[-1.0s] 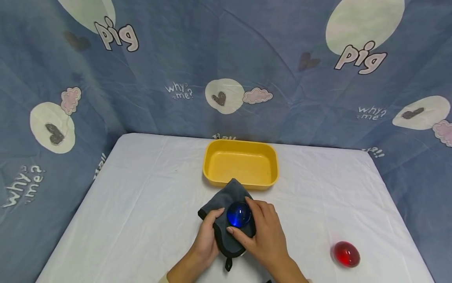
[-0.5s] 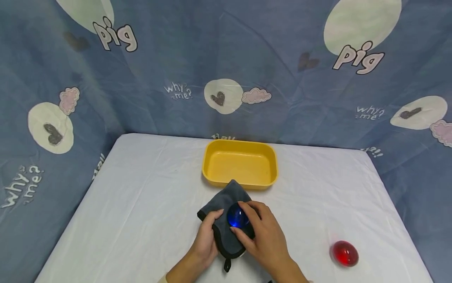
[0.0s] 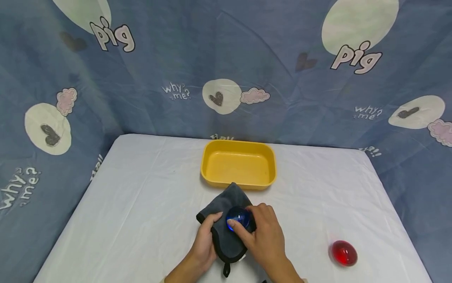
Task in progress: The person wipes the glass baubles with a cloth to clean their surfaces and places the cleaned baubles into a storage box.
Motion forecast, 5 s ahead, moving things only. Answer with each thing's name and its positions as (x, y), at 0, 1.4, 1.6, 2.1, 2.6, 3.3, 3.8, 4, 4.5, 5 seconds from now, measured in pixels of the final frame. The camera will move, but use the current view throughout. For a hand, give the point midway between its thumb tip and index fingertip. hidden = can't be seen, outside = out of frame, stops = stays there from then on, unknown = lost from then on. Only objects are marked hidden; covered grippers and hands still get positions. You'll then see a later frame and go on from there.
blue glass ball: (239, 219) (238, 217) (236, 215) (236, 214) (234, 219) (232, 223) (239, 216) (242, 211) (248, 204) (263, 187)
left hand: (222, 209) (220, 207) (219, 205) (218, 205) (218, 208) (213, 206) (211, 205) (210, 204) (208, 204) (206, 204)
right hand: (230, 215) (230, 212) (230, 213) (229, 215) (226, 217) (228, 215) (235, 209) (237, 206) (244, 198) (259, 184)

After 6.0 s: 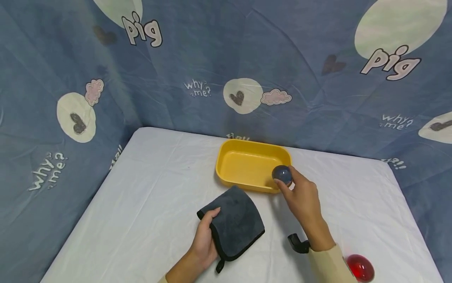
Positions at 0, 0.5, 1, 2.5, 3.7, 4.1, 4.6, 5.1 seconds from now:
blue glass ball: (282, 176) (275, 177) (272, 177) (268, 179) (263, 178) stops
right hand: (272, 174) (268, 175) (263, 178) (260, 178) (279, 186) (310, 215) (339, 243) (343, 254)

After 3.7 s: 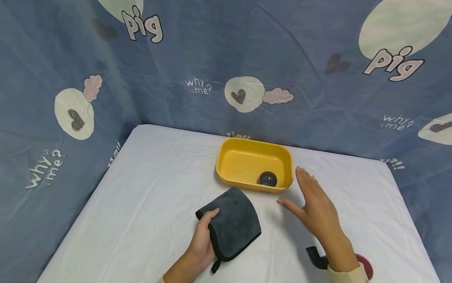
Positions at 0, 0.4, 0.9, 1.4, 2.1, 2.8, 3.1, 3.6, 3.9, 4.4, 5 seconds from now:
red glass ball: (366, 267) (366, 267) (366, 267) (366, 267) (353, 262) (278, 221) (257, 219) (240, 222) (240, 225) (241, 224) (239, 222)
left hand: (216, 205) (217, 206) (218, 206) (218, 206) (220, 206) (220, 204) (221, 203) (226, 202) (225, 203) (227, 204) (224, 200)
right hand: (280, 185) (310, 215) (339, 243) (342, 253) (336, 259) (266, 218) (244, 216) (228, 222) (229, 225) (231, 222) (232, 216)

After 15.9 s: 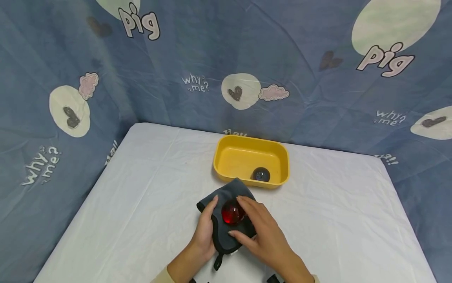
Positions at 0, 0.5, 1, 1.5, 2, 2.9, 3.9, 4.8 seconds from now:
red glass ball: (233, 212) (236, 218) (240, 218) (236, 218) (240, 217) (240, 218) (237, 218) (242, 216)
left hand: (219, 193) (224, 197) (225, 198) (223, 197) (224, 197) (225, 199) stops

